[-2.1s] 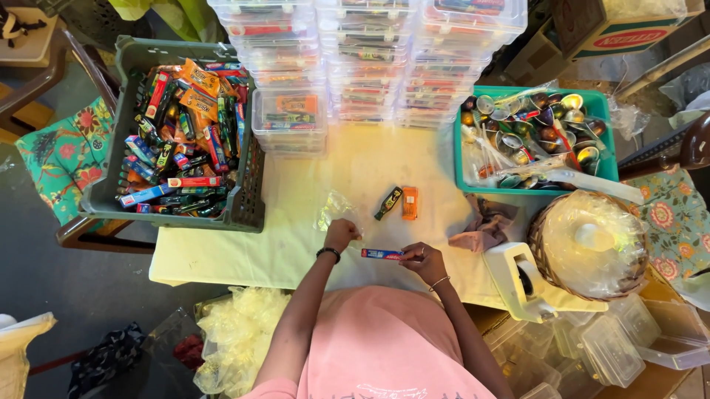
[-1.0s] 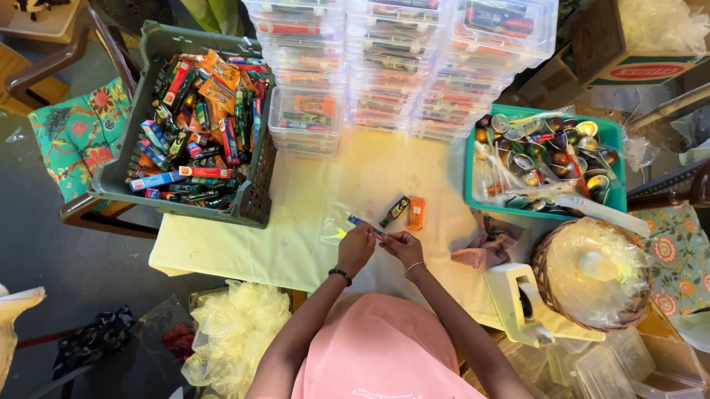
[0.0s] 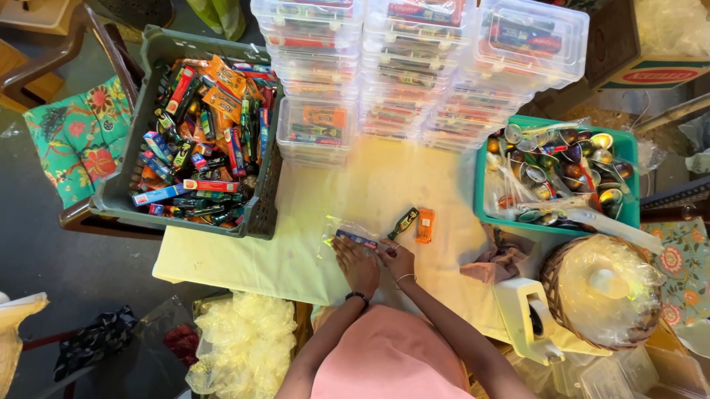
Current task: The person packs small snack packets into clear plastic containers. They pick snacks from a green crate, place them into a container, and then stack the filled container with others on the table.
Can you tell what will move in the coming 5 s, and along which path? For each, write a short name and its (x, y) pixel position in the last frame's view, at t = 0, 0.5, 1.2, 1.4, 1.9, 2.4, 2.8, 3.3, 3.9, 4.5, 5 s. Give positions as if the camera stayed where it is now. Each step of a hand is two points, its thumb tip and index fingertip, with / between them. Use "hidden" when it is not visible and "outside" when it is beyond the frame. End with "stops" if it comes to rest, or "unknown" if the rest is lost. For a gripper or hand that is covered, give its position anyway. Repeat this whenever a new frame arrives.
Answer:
blue and red toothpaste box: (357, 239) (360, 232) (365, 222) (367, 218) (365, 217) (361, 216) (362, 215) (364, 210) stops
small dark bottle: (404, 223) (404, 223) (404, 223) (404, 223) (404, 223) (404, 223) (404, 223) (404, 223) (404, 223) (404, 223) (398, 240)
small clear plastic bag: (348, 241) (353, 234) (357, 226) (359, 220) (357, 220) stops
left hand: (373, 254)/(343, 235) (370, 259)/(347, 235) (367, 255)/(358, 226) (367, 252)/(355, 223) (366, 254)/(359, 224) (368, 253)/(359, 223) (366, 251)/(360, 222) (368, 244)/(361, 218) (368, 245)/(363, 216) (363, 248)/(358, 220) (363, 244)/(360, 241)
right hand: (377, 251)/(380, 240) (377, 247)/(384, 238) (375, 257)/(381, 257) (382, 258)/(376, 244) (387, 255)/(376, 233) (393, 258)/(384, 235) (382, 247)/(381, 242) (375, 247)/(376, 236) (388, 253)/(381, 230) (403, 236)/(405, 239) (407, 253)/(409, 253)

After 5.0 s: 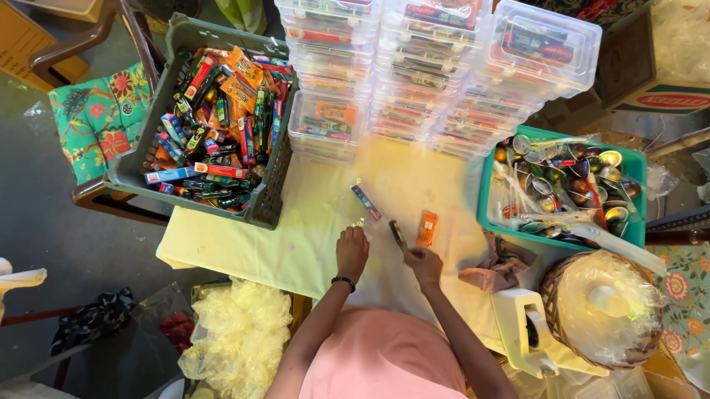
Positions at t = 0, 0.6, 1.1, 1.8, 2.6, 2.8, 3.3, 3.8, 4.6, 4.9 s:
small dark bottle: (398, 236) (360, 216) (351, 212) stops
orange packet: (427, 228) (427, 228) (425, 227) (391, 255) (350, 221) (350, 219) (340, 221) stops
left hand: (364, 237)/(361, 234) (365, 239)/(362, 235) (363, 239)/(361, 237) (363, 242)/(362, 237) (361, 240)/(359, 234) (362, 240)/(360, 234) (360, 246)/(359, 235) (361, 252)/(361, 227) (354, 266)/(361, 246) (361, 285)/(359, 260)
right hand: (407, 251)/(409, 251) (373, 234)/(376, 229) (417, 235)/(440, 215) (397, 259)/(403, 250) (371, 231)/(374, 226) (373, 236)/(376, 228) (365, 241)/(363, 224) (409, 282)/(405, 276) (485, 388)/(485, 384) (555, 393)/outside

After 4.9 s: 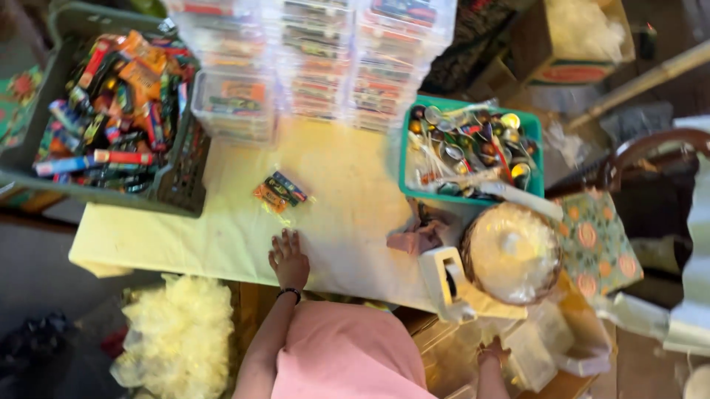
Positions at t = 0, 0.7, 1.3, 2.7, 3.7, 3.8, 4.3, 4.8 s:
clear plastic lidded container: hidden hidden (493, 339) (336, 251) (353, 235) (358, 233) (350, 234) (349, 250)
left hand: (299, 254)/(293, 230) (303, 265)/(300, 241) (308, 263)/(302, 242) (318, 235)/(336, 219) (327, 228)/(311, 205) (332, 230)/(310, 207) (294, 233)/(298, 233) (283, 203)/(286, 210)
right hand: (496, 332)/(505, 339) (513, 320)/(513, 319) (494, 308)/(496, 315) (363, 267)/(366, 247) (367, 252)/(369, 246) (369, 249)/(372, 243) (356, 264)/(355, 260) (330, 203)/(335, 202)

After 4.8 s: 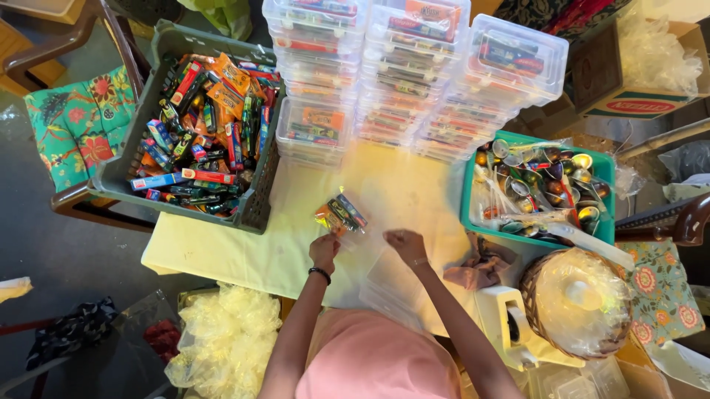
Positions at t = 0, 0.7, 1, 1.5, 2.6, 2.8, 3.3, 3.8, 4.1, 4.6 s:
blue and red toothpaste box: (352, 211) (360, 210) (391, 235) (402, 263) (408, 272) (409, 269) (409, 269) (409, 269) hidden hidden
small dark bottle: (342, 215) (352, 215) (385, 242) (395, 268) (404, 278) (405, 276) (405, 276) (405, 276) hidden hidden
orange packet: (330, 221) (341, 221) (376, 252) (386, 275) (397, 287) stops
small clear plastic bag: (342, 218) (352, 219) (384, 244) (395, 269) (402, 280) stops
left hand: (334, 229)/(336, 236) (339, 233)/(339, 234) (376, 264)/(374, 266) (396, 304)/(376, 288) (378, 281)/(388, 258) (353, 282)/(382, 270) (395, 265)/(399, 248) (395, 248)/(395, 254) stops
right hand: (384, 236)/(387, 235) (373, 210)/(376, 208) (403, 231)/(405, 227) (414, 261)/(417, 259) (427, 295)/(422, 272) (442, 314)/(432, 284) (429, 283)/(430, 251) (425, 257)/(424, 259) (421, 258)/(421, 259) (426, 273)/(422, 258)

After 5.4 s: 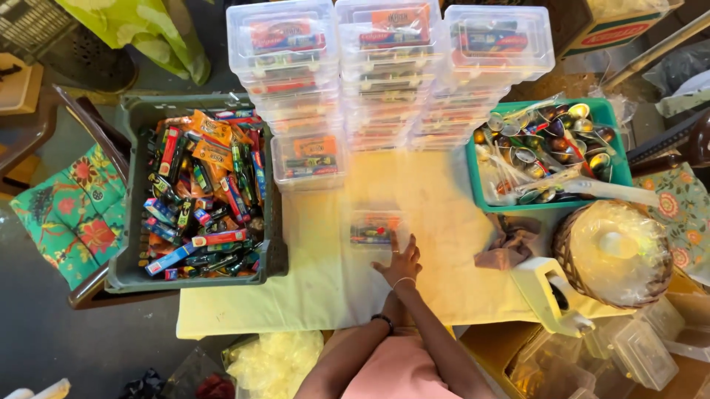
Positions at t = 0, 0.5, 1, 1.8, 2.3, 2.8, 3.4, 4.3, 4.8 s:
blue and red toothpaste box: (372, 239) (374, 190) (363, 184) stops
small dark bottle: (371, 233) (374, 184) (363, 177) stops
orange packet: (380, 223) (380, 175) (371, 168) stops
small clear plastic bag: (374, 232) (376, 183) (365, 176) stops
clear plastic lidded container: (375, 231) (377, 180) (367, 174) stops
red and blue toothpaste box: (235, 199) (235, 199) (229, 192) (209, 184) (192, 186) (230, 170) (311, 207) (399, 232) (397, 235)
left hand: (416, 295)/(417, 284) (403, 296)/(403, 289) (258, 213)/(239, 181) (245, 191)/(232, 179) (228, 188)/(218, 181) (250, 194)/(254, 181) (288, 215)/(304, 202) (269, 198)/(259, 176) (263, 201)/(261, 179)
right hand: (378, 262)/(397, 228) (392, 199)/(395, 174) (407, 240)/(404, 226) (377, 262)/(364, 251) (391, 263)/(379, 249) (386, 262)/(375, 250) (323, 209)/(313, 203) (417, 234)/(412, 235) (414, 236)/(410, 235)

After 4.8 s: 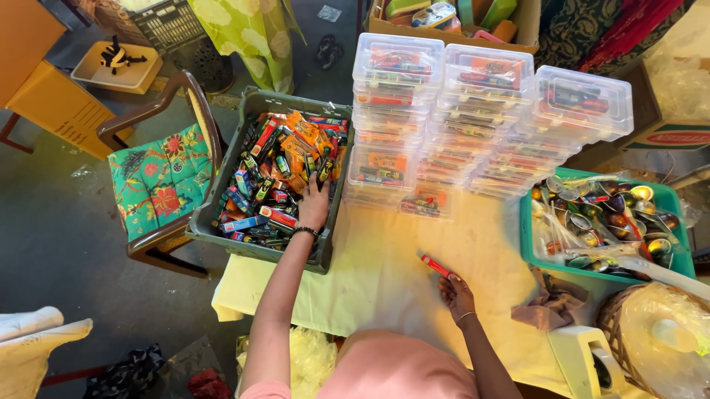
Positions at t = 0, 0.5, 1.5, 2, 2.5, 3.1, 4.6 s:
red and blue toothpaste box: (437, 267) (436, 267) (433, 269) (434, 270) (433, 270) (431, 270) (460, 280)
small dark bottle: hidden (320, 172) (347, 211) (361, 230) stops
blue and pink toothpaste box: hidden hidden (292, 179) (320, 187) (254, 173) stops
orange packet: hidden hidden hidden hidden hidden (316, 177) (448, 287)
left hand: (322, 199)/(327, 179) (318, 202)/(326, 179) (285, 171)/(290, 163) (308, 179)/(322, 168) (324, 191)/(320, 178) (306, 175)/(308, 165) (451, 316)/(452, 309)
right hand: (453, 274)/(449, 272) (451, 275)/(447, 273) (448, 277)/(445, 277) (448, 278)/(445, 276) (446, 279)/(444, 277) (445, 279)/(442, 275) (649, 340)/(647, 342)

